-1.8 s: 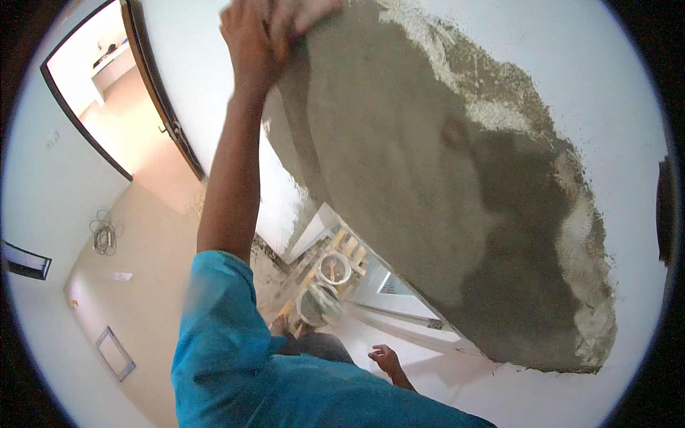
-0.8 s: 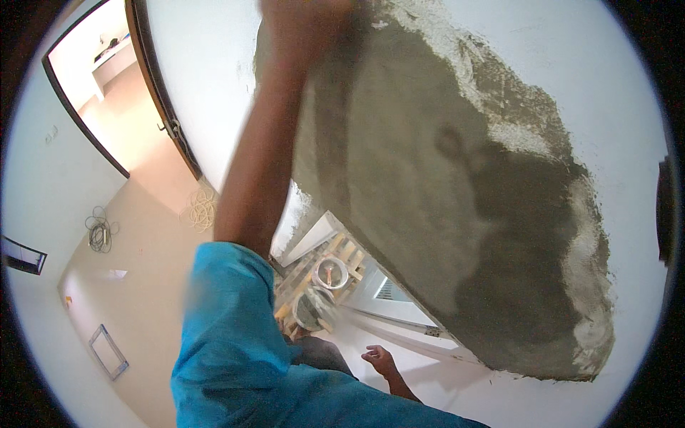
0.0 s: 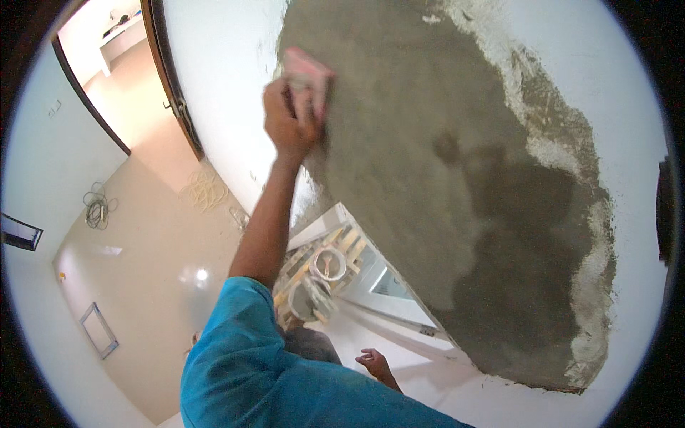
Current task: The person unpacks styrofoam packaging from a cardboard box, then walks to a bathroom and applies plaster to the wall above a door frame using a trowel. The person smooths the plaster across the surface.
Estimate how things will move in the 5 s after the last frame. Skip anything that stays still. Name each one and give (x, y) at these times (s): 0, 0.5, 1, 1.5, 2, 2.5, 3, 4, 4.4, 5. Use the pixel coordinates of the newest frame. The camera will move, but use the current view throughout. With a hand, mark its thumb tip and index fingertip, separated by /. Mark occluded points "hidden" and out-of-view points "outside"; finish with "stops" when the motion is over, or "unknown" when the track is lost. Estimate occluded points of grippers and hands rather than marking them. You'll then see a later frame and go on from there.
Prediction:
pink plastering float: (306, 86) (320, 14) (317, 19) (314, 26) (309, 95) (307, 144) (335, 153) (435, 212) (395, 240) (320, 152)
left hand: (306, 75)/(292, 60) (300, 8)/(280, 0) outside (305, 11)/outside (313, 66)/(293, 58) (307, 132)/(290, 128) (337, 163)/(318, 159) (414, 197)/(393, 184) (381, 208)/(372, 206) (338, 159)/(336, 162)
right hand: (356, 359)/(362, 351) (359, 368)/(365, 360) (360, 358)/(365, 350) (358, 358)/(365, 351) (360, 367)/(365, 360) (358, 379)/(363, 369) (364, 378)/(369, 370) (360, 375)/(365, 369) (361, 373)/(366, 367) (365, 380)/(368, 375)

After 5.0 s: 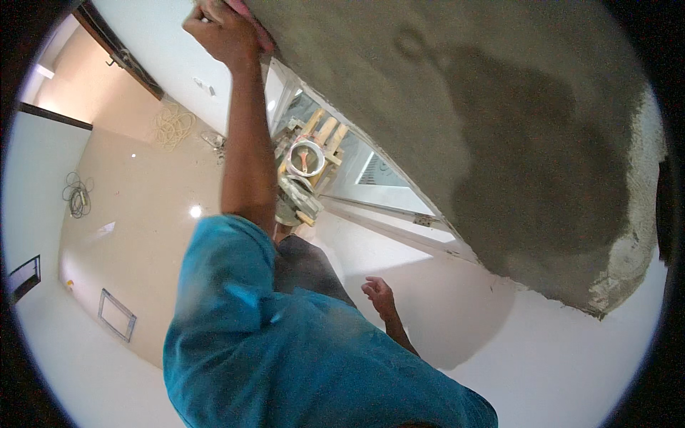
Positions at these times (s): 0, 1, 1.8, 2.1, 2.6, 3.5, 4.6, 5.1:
pink plastering float: (246, 18) (388, 36) (305, 7) (305, 58) (471, 125) outside (433, 231) (501, 306)
left hand: (268, 18)/(270, 26) (346, 3)/(316, 2) (321, 15)/(301, 16) (323, 45)/(313, 41) (423, 105)/(415, 92) (469, 3)/outside (428, 234)/(435, 190) (456, 249)/(457, 213)
right hand: (360, 285)/(364, 279) (360, 274)/(364, 265) (356, 265)/(361, 253) (358, 267)/(363, 255) (359, 267)/(362, 257) (356, 249)/(361, 239) (447, 242)/(431, 225) (495, 315)/(519, 289)

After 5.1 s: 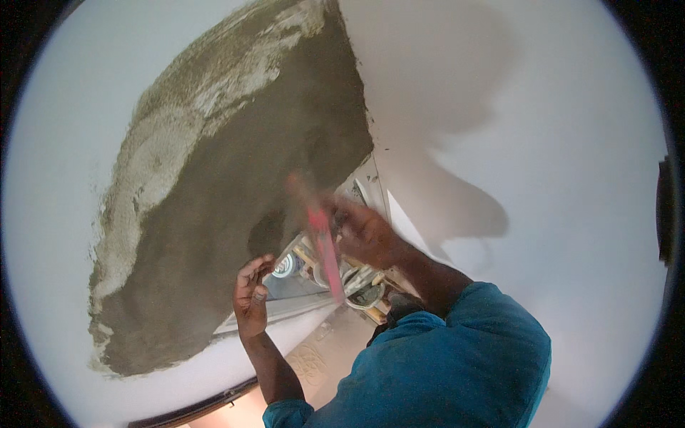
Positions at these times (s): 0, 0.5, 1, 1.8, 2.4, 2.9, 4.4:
pink plastering float: (319, 235) (276, 5) (328, 87) (276, 54) (224, 117) (342, 163) (312, 107)
left hand: (262, 295)/(263, 266) (300, 296)/(305, 290) (310, 312)/(312, 307) (301, 326)/(300, 322) (308, 322)/(307, 316) (306, 337)/(305, 332) (302, 336)/(300, 332)
right hand: (323, 248)/(310, 200) (281, 18)/outside (324, 84)/(340, 47) (292, 26)/outside (226, 81)/(225, 52) (348, 171)/(344, 144) (299, 112)/(296, 99)

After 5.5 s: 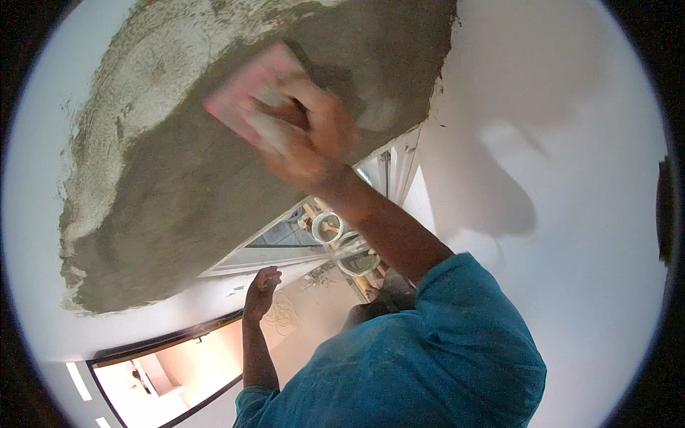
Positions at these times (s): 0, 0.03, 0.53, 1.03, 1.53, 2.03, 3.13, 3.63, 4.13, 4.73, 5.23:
pink plastering float: (259, 96) (284, 103) (292, 73) (259, 130) outside (404, 109) (329, 179) (286, 212) (300, 198) (310, 294) (170, 280)
left hand: (274, 284)/(274, 275) (274, 284)/(274, 274) (279, 280)/(278, 269) (275, 287)/(275, 276) (275, 287)/(274, 280) (286, 308)/(286, 301) (294, 322)/(293, 315) (300, 326)/(299, 321) (309, 336)/(310, 333) (321, 288)/(310, 279) (171, 268)/(156, 274)
right hand: (351, 51)/(355, 36) (349, 56)/(353, 41) (293, 57)/(299, 35) (274, 93)/(278, 71) (346, 78)/(363, 51) (401, 116)/(422, 101) (326, 173)/(342, 164) (287, 215)/(297, 206) (292, 196)/(304, 184) (302, 282)/(293, 270) (348, 166)/(346, 136)

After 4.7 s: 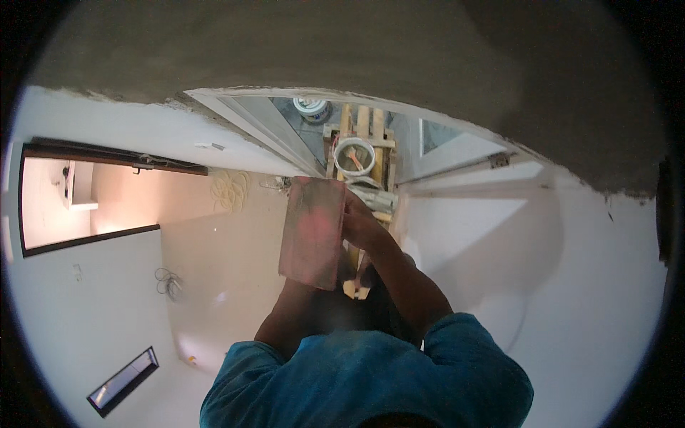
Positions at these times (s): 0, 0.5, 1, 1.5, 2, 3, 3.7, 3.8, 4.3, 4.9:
pink plastering float: (314, 232) (133, 69) (285, 29) (521, 87) (510, 67) hidden (371, 20) (224, 41) (583, 164) (526, 187)
left hand: (330, 232)/(325, 211) (152, 44)/(119, 44) outside (464, 36)/outside (469, 18)/outside (111, 60)/(96, 58) (345, 33)/(334, 18) (238, 29)/(215, 28) (587, 161)/(605, 156) (594, 141)/(609, 131)
right hand: (322, 213)/(316, 186) (518, 146)/(520, 114) (522, 129)/(530, 102) (527, 128)/(533, 101) (533, 126)/(536, 99) (523, 120)/(532, 98) (506, 130)/(514, 97) (503, 129)/(512, 95) (491, 120)/(502, 95) (487, 198)/(491, 192)

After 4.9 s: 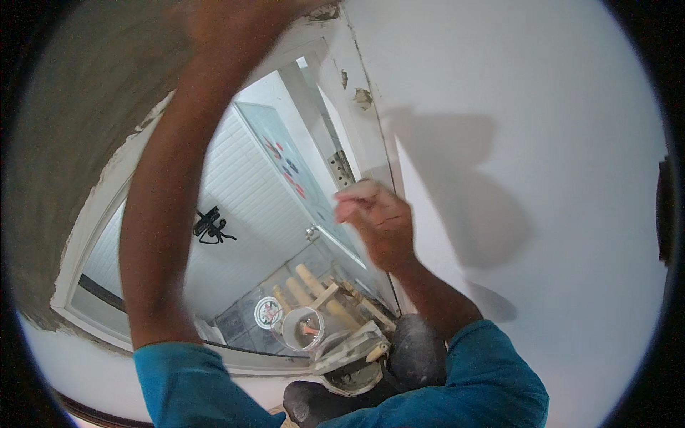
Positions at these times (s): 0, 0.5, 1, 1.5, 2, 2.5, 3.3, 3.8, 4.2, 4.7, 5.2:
pink plastering float: (289, 119) (281, 237) (302, 301) (315, 10) (253, 5) (166, 69) (88, 185) (97, 167) (124, 138) (73, 223) (91, 168)
left hand: (278, 7)/outside (280, 255)/(260, 219) (252, 251)/(251, 217) (109, 191)/(123, 174) (114, 186)/(125, 172) (119, 178)/(125, 168) (74, 249)/(92, 186) (74, 258)/(93, 200) (63, 275)/(70, 232) (64, 274)/(72, 230) (61, 285)/(65, 245)
right hand: (338, 208)/(337, 196) (333, 207)/(313, 195) (330, 300)/(279, 268) (323, 19)/outside outside (143, 44)/(136, 29) (98, 142)/(92, 131) (69, 173)/(69, 159) (117, 159)/(118, 147) (85, 238)/(80, 226) (109, 184)/(85, 170)

